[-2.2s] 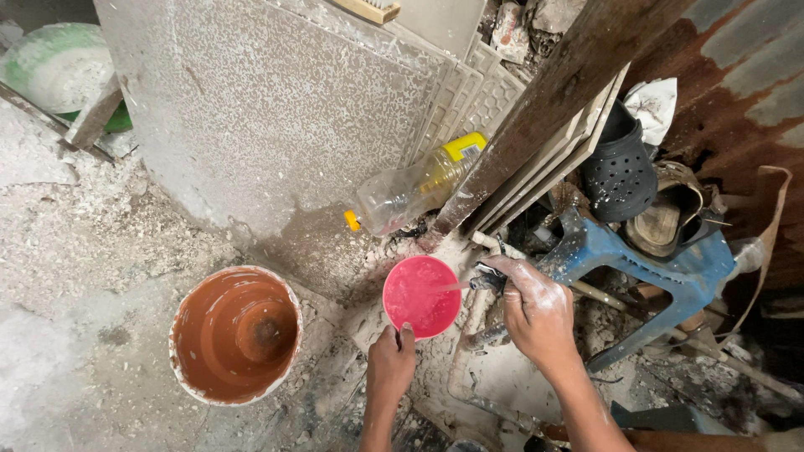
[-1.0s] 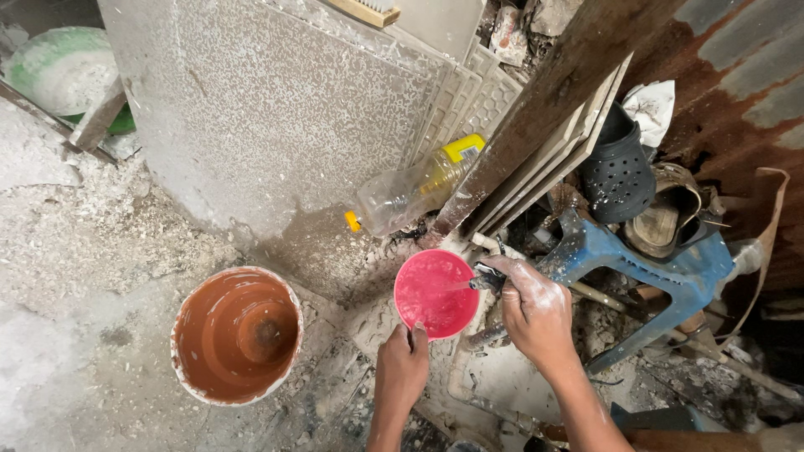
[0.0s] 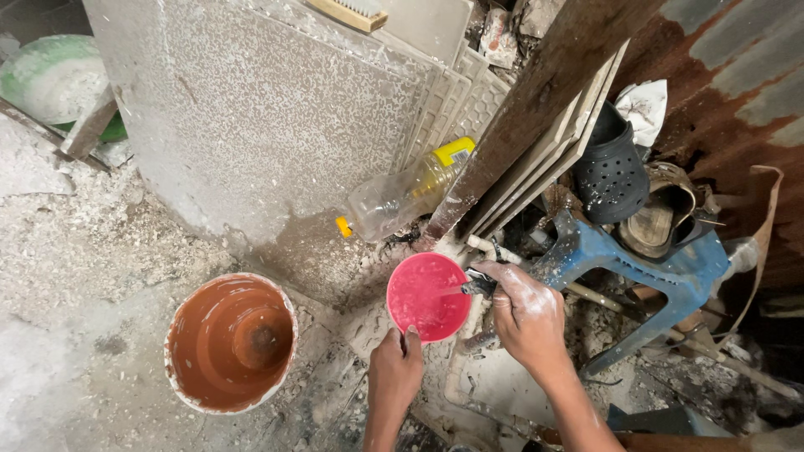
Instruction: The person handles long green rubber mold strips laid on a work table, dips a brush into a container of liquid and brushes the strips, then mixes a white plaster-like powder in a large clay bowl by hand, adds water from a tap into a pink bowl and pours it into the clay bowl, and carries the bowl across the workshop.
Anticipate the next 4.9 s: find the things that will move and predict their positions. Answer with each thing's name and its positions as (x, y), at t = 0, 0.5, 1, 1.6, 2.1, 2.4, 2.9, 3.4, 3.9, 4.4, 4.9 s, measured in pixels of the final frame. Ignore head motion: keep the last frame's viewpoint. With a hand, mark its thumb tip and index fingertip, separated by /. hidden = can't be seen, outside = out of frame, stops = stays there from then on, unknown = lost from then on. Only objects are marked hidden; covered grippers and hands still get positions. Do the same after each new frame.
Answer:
pink plastic water dipper: (428, 296) (427, 295) (425, 298) (424, 298) (424, 298) (425, 298) (378, 304) (202, 366) (126, 432) (104, 396) (231, 297)
metal tap handle: (481, 282) (479, 284) (479, 281) (479, 281) (478, 285) (478, 288) (514, 300) stops
left hand: (414, 330)/(410, 350) (411, 329)/(409, 348) (410, 332)/(409, 349) (409, 334)/(408, 348) (408, 333)/(408, 348) (409, 331)/(409, 344) (363, 341)/(362, 354) (225, 411)/(225, 425) outside (174, 422)/(158, 431) (269, 348)/(256, 347)
right hand: (503, 286)/(481, 266) (501, 285)/(479, 267) (503, 286)/(478, 265) (505, 284)/(478, 266) (504, 288)/(478, 269) (509, 297)/(483, 298) (499, 347)/(500, 360) (306, 371)/(305, 362) (290, 360)/(292, 353) (328, 364)/(325, 358) (412, 342)/(421, 346)

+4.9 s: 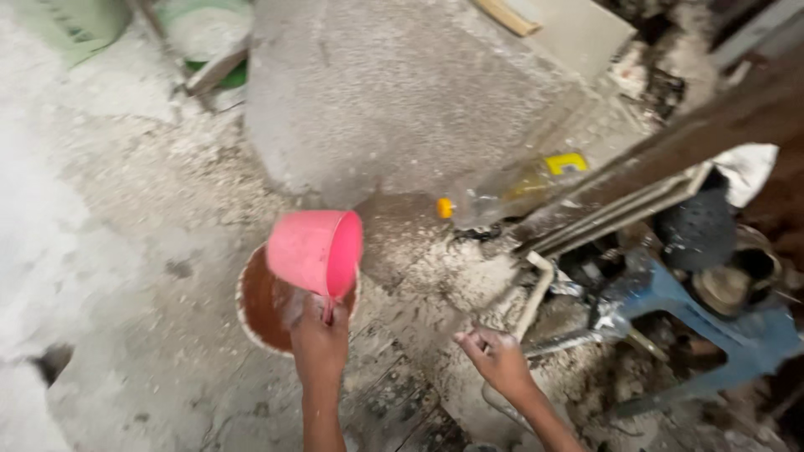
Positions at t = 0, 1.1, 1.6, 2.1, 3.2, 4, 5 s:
pink plastic water dipper: (315, 252) (500, 293) (507, 294) (502, 294) (493, 298) (487, 297) (483, 295)
metal tap handle: (609, 319) (572, 288) (570, 289) stops
left hand: (339, 308)/(325, 304) (483, 335)/(473, 342) (486, 333)/(480, 340) (484, 331)/(479, 341) (471, 328)/(467, 337) (467, 328)/(465, 337) (464, 326)/(463, 339)
right hand: (465, 339)/(471, 345) (583, 281)/(574, 264) (589, 291)/(570, 271) (588, 296)/(567, 273) stops

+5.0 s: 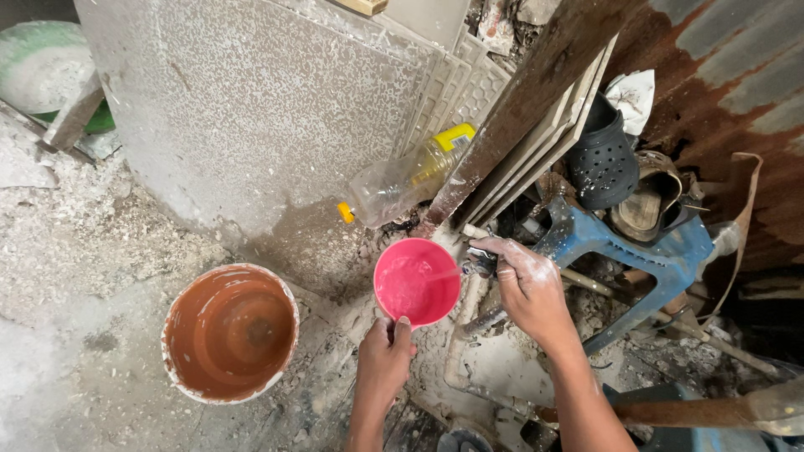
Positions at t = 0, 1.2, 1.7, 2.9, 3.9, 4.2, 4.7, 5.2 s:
pink plastic water dipper: (417, 282) (417, 282) (418, 282) (71, 398) (184, 322) (208, 72) outside outside
metal tap handle: (481, 261) (482, 261) (489, 266) (510, 278) (510, 278) (510, 278) (510, 278) hidden
left hand: (404, 320)/(409, 332) (403, 320)/(407, 332) (404, 318)/(408, 333) (152, 419)/(141, 434) (227, 360)/(210, 352) (254, 209)/(243, 183) (393, 9)/outside (183, 337)/(179, 339)
right hand: (507, 263)/(480, 241) (507, 263)/(479, 242) (511, 279)/(496, 292) (326, 342)/(321, 346) (398, 293)/(386, 294) (428, 320)/(409, 318) (392, 344)/(376, 349) (255, 311)/(278, 309)

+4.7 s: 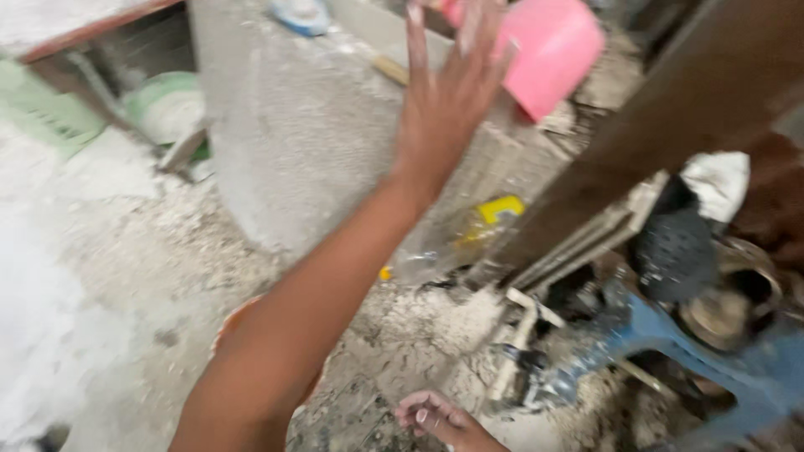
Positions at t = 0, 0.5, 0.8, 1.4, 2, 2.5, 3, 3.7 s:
pink plastic water dipper: (548, 53) outside outside outside hidden hidden hidden hidden
large clay-colored bowl: (239, 326) (264, 355) (248, 377) outside hidden outside outside outside
left hand: (462, 98)/(495, 49) (235, 358)/(232, 357) (219, 375)/(214, 389) outside unknown
right hand: (422, 409)/(406, 409) (300, 346)/(320, 345) (284, 337)/(308, 334) outside/(15, 334) outside outside outside outside

